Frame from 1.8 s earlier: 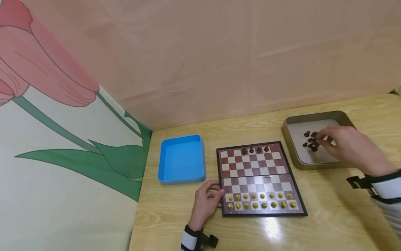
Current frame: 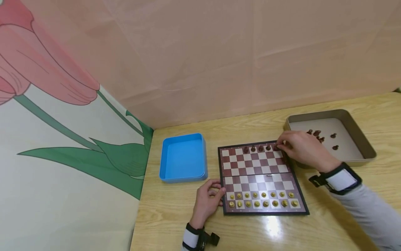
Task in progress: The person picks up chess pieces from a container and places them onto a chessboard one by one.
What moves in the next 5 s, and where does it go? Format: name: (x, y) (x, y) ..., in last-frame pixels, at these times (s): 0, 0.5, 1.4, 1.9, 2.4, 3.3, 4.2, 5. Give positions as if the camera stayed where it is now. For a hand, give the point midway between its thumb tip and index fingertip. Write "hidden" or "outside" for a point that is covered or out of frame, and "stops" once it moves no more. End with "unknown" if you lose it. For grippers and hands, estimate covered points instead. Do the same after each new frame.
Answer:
dark brown chess piece: (317, 147) (317, 147) (317, 147) (317, 147) (317, 147) (316, 147) (318, 141) (273, 139)
right hand: (288, 147) (287, 147) (288, 149) (299, 140) (337, 127) (328, 145) (330, 141) (285, 137)

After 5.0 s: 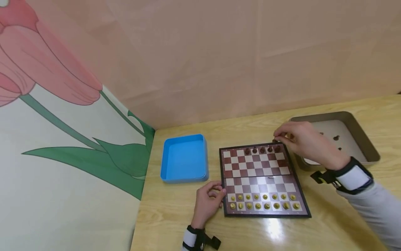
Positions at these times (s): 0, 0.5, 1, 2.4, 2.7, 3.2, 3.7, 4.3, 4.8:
dark brown chess piece: (275, 140) (251, 144) (243, 148) (240, 153) stops
right hand: (287, 139) (261, 143) (252, 147) (249, 151) (249, 151) (254, 146) (278, 133) (308, 126) (326, 128)

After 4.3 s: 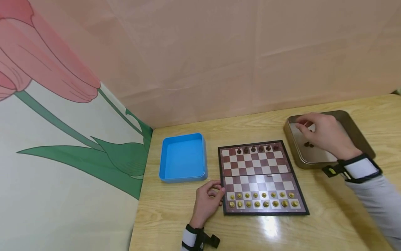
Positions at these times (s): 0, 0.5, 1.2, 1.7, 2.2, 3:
dark brown chess piece: (317, 134) (317, 134) (316, 133) (315, 133) (315, 126) (290, 128)
right hand: (307, 124) (324, 127) (324, 133) (325, 132) (328, 127) (302, 128)

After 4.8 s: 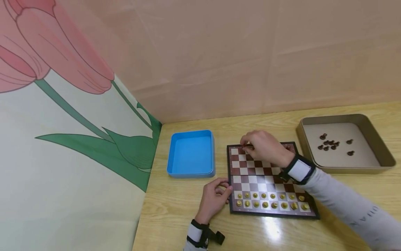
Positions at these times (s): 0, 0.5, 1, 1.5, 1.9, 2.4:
right hand: (252, 147) (251, 150) (250, 150) (250, 150) (258, 143) (296, 123)

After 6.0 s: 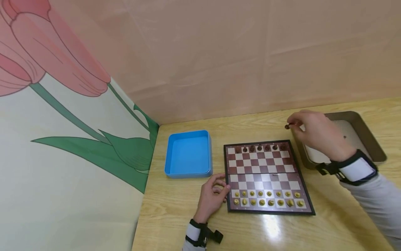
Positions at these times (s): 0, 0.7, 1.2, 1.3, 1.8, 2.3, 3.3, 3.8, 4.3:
dark brown chess piece: (288, 125) (254, 135) (244, 138) (242, 139) (236, 142) (232, 147) stops
right hand: (300, 126) (264, 135) (256, 138) (253, 139) (246, 142) (241, 146) (241, 149) (241, 149) (254, 146)

